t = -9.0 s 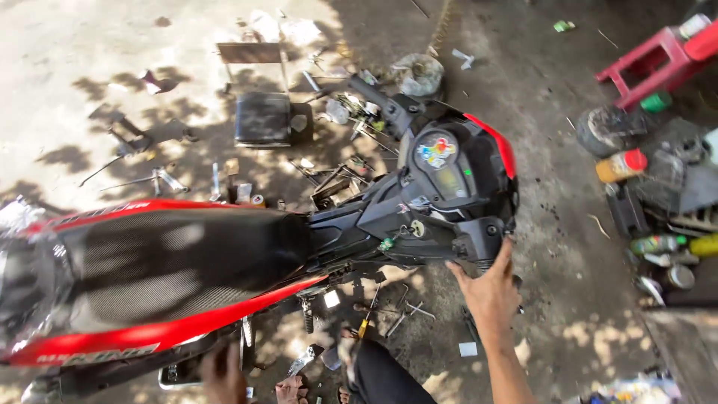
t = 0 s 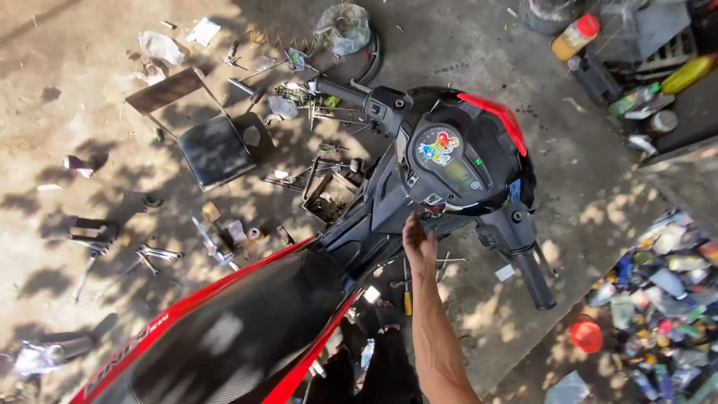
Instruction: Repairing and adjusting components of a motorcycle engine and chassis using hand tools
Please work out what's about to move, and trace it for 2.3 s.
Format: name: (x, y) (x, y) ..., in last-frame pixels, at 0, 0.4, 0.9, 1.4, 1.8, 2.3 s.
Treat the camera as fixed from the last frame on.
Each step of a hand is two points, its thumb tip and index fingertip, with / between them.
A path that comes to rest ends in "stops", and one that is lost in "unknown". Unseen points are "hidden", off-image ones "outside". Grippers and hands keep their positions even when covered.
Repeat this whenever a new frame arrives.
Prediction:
black motorcycle seat: (230, 337) (230, 337) (182, 355) (398, 152) (438, 154) (466, 171)
ignition key with green tag: (427, 213) (425, 215) (432, 231) hidden hidden hidden
right hand: (435, 222)/(418, 214) (424, 211)/(422, 210) (417, 231)/(402, 235) (383, 266)/(417, 235) (440, 216)/(476, 197) (448, 243)/(475, 216)

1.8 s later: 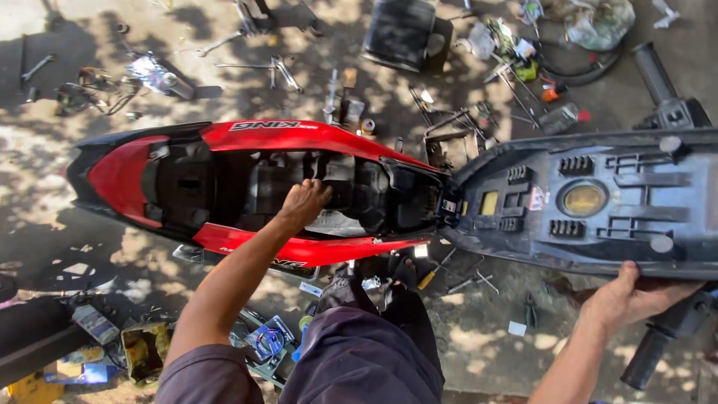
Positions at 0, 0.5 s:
black motorcycle seat: (600, 204) (609, 239)
right hand: (633, 261)/(701, 277) (626, 287)/(689, 291)

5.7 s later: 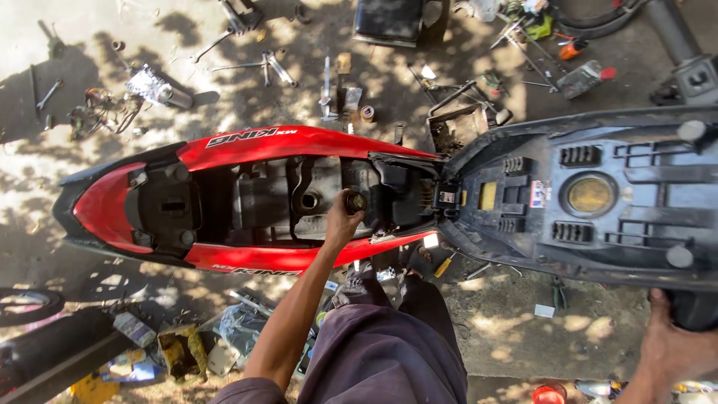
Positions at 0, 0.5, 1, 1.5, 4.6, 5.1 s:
black motorcycle seat: (595, 200) (595, 200) outside outside (560, 155) (560, 155)
round fuel cap: (356, 203) (441, 214) hidden hidden hidden hidden
clear plastic bottle with red cap: (582, 80) (582, 80) (582, 80) (582, 80) (582, 80) (607, 90)
motorcycle handlebar with dashboard: hidden (715, 266) outside outside hidden hidden
left hand: (361, 214)/(355, 193) (451, 233)/(448, 204) outside outside unknown

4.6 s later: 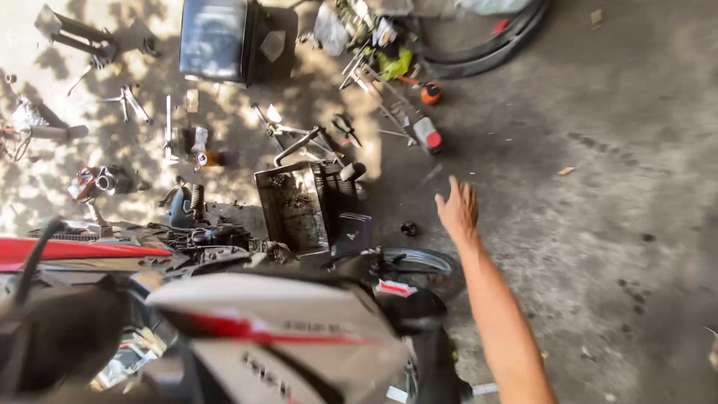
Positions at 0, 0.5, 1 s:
clear plastic bottle with red cap: (424, 130) (432, 148) outside
right hand: (438, 200)/(451, 182) (441, 167)/(448, 163) (537, 395)/(565, 371)

